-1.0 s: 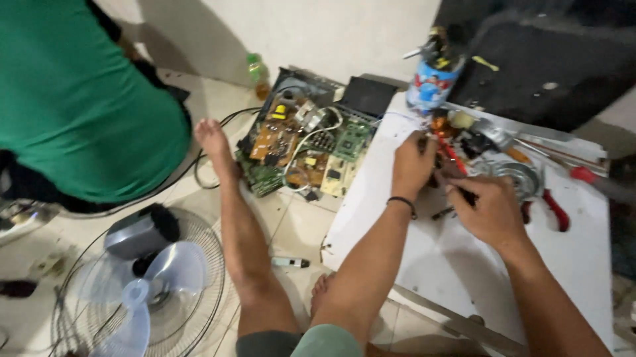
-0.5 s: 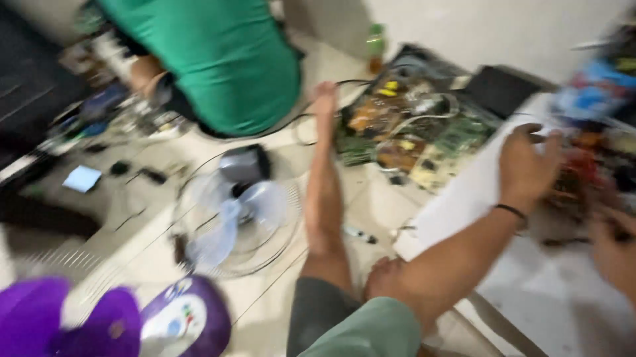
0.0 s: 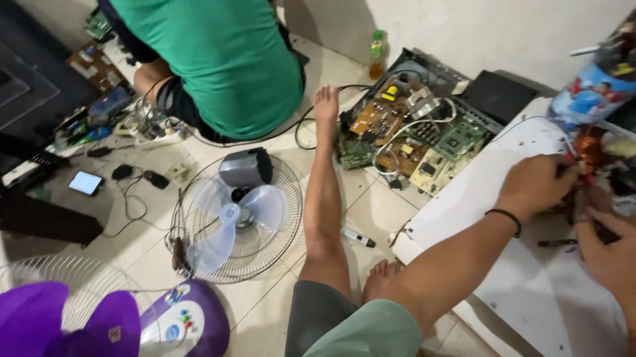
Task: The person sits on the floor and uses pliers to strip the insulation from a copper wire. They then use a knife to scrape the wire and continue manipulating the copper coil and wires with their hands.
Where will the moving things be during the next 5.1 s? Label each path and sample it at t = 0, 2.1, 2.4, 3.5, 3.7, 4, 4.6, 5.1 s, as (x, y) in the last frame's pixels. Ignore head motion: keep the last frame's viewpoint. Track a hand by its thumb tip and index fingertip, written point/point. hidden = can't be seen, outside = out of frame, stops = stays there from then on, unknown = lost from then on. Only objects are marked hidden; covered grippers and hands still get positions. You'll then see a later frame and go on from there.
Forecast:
wire fan guard with pale blue blades and grey cover: (235, 213) (239, 199) (298, 165) (424, 83) stops
motor stator with copper coils and wires: (574, 196) (574, 196) (574, 196) (574, 196) (574, 196) (574, 196) (573, 191) (587, 186)
folded brown sandpaper: (599, 210) hidden (606, 193) (625, 198) (628, 198) (630, 198) outside (619, 209)
left hand: (574, 172)/(572, 169) (227, 271)/(217, 268) (266, 233)/(265, 228) (377, 111)/(377, 126) (382, 108)/(380, 120) (372, 111)/(359, 114) (605, 159)/(582, 148) (610, 165)/(600, 166)

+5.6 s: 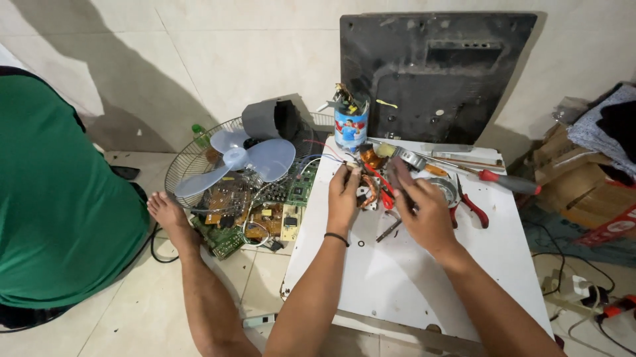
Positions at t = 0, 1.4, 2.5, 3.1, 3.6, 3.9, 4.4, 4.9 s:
folded brown sandpaper: (399, 178) (391, 180) (389, 184) (386, 187) (383, 189) (382, 187) (383, 185) (409, 174)
left hand: (356, 172)/(361, 173) (356, 167)/(356, 160) (355, 169)/(359, 166) (362, 173)/(358, 168) (361, 173)/(358, 166) (357, 172)/(355, 165) (360, 174)/(360, 168) (362, 174)/(380, 166)
right hand: (397, 195)/(396, 188) (375, 213)/(390, 173) (387, 197)/(385, 188) (388, 201)/(389, 205) (384, 201)/(384, 196) (384, 204)/(380, 194) (385, 202)/(383, 197) (409, 184)/(405, 166)

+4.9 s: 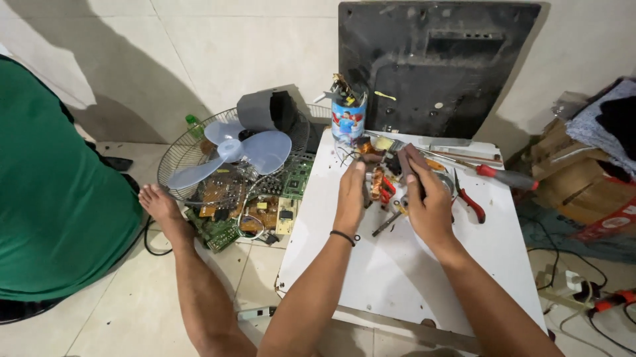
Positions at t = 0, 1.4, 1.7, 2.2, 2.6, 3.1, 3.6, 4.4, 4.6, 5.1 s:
folded brown sandpaper: (410, 167) (397, 173) (400, 175) (402, 172) (396, 178) (388, 180) (395, 173) (392, 176) (393, 174) (401, 181)
left hand: (362, 166)/(380, 159) (371, 167)/(378, 182) (368, 172)/(378, 169) (374, 169)/(376, 142) (366, 162)/(385, 152) (365, 163)/(372, 160) (372, 166)/(365, 162) (365, 164)/(357, 161) stops
right hand: (410, 177)/(406, 159) (396, 184)/(392, 176) (393, 180)/(390, 169) (388, 187)/(399, 160) (387, 194)/(389, 168) (386, 191)/(383, 172) (389, 188)/(386, 175) (393, 187)/(388, 179) (393, 186)/(387, 172) (387, 189)/(413, 174)

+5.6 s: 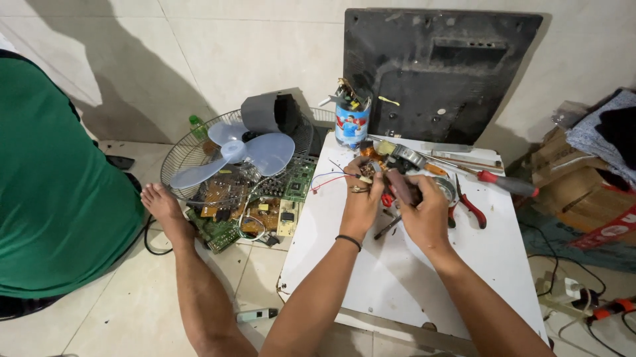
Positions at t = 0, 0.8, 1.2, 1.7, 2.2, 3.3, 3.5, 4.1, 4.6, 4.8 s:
motor stator with copper coils and wires: (372, 178) (383, 186) (382, 187) (382, 186) (385, 185) (382, 187) (382, 186) (369, 182) (375, 187) (376, 188)
folded brown sandpaper: (400, 186) (408, 180) (405, 190) (402, 187) (404, 186) (423, 184) (418, 184) (403, 191) (403, 189) (402, 194)
left hand: (380, 174)/(369, 160) (394, 184)/(377, 168) (392, 185)/(376, 168) (393, 181)/(378, 165) (394, 194)/(386, 177) (380, 185)/(385, 166) (379, 182)/(383, 167) (365, 169)/(371, 165) (378, 176)/(375, 172) (381, 178)/(374, 169)
right hand: (393, 191)/(401, 184) (400, 177)/(412, 186) (396, 182)/(409, 191) (397, 185)/(408, 189) (396, 180)/(408, 190) (421, 171)/(426, 183) (416, 171)/(417, 185) (392, 186)/(398, 185) (393, 184)/(401, 192) (391, 184)/(403, 194)

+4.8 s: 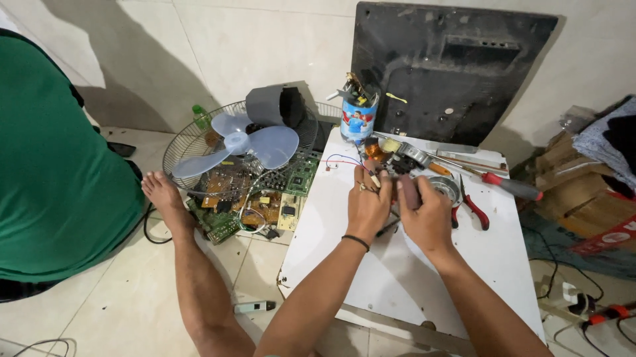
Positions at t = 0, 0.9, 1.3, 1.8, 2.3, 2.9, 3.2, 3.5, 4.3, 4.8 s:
folded brown sandpaper: (408, 191) (409, 189) (417, 178) (435, 182) (424, 187) (421, 187) (420, 188) (420, 186) stops
left hand: (388, 175)/(381, 165) (393, 175)/(382, 166) (396, 178)/(387, 170) (381, 174)/(393, 170) (380, 174)/(394, 170) (379, 172)/(394, 170) (379, 173)/(393, 170) (377, 171)/(392, 169) (378, 172)/(392, 169) (373, 169)/(386, 163)
right hand: (398, 181)/(409, 192) (401, 178)/(411, 189) (401, 175)/(414, 176) (428, 170)/(436, 176) (415, 173)/(420, 186) (412, 177)/(417, 181) (411, 176)/(417, 182) (411, 176)/(416, 182) (412, 175)/(418, 181) (401, 181)/(410, 190)

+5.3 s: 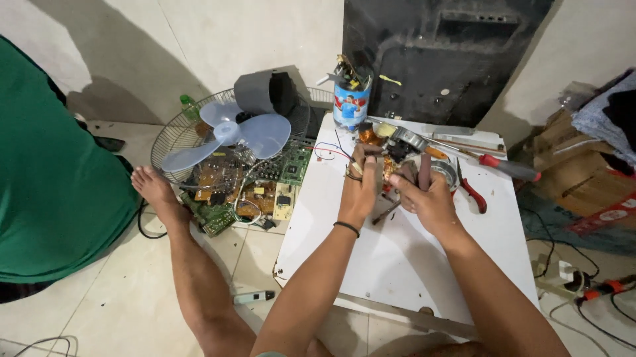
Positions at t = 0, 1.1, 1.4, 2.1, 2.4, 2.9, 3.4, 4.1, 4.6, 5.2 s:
folded brown sandpaper: (419, 174) (419, 184) (424, 183) (407, 176) (402, 175) (410, 164) (408, 161) (407, 158) (421, 168) (411, 172)
left hand: (370, 158)/(382, 151) (379, 165)/(384, 150) (373, 164)/(385, 152) (364, 161)/(374, 154) (378, 163)/(377, 157) (388, 165)/(375, 164) (390, 169)/(376, 162) (394, 167)/(386, 163) (380, 167)/(388, 154) (372, 155)/(378, 137)
right hand: (393, 178)/(404, 192) (397, 183)/(420, 204) (393, 186)/(422, 204) (405, 170)/(405, 183) (397, 173)/(406, 174) (402, 168)/(415, 172) (404, 166)/(417, 163) (405, 161)/(417, 158) (428, 153)/(419, 169) (407, 159)/(404, 173)

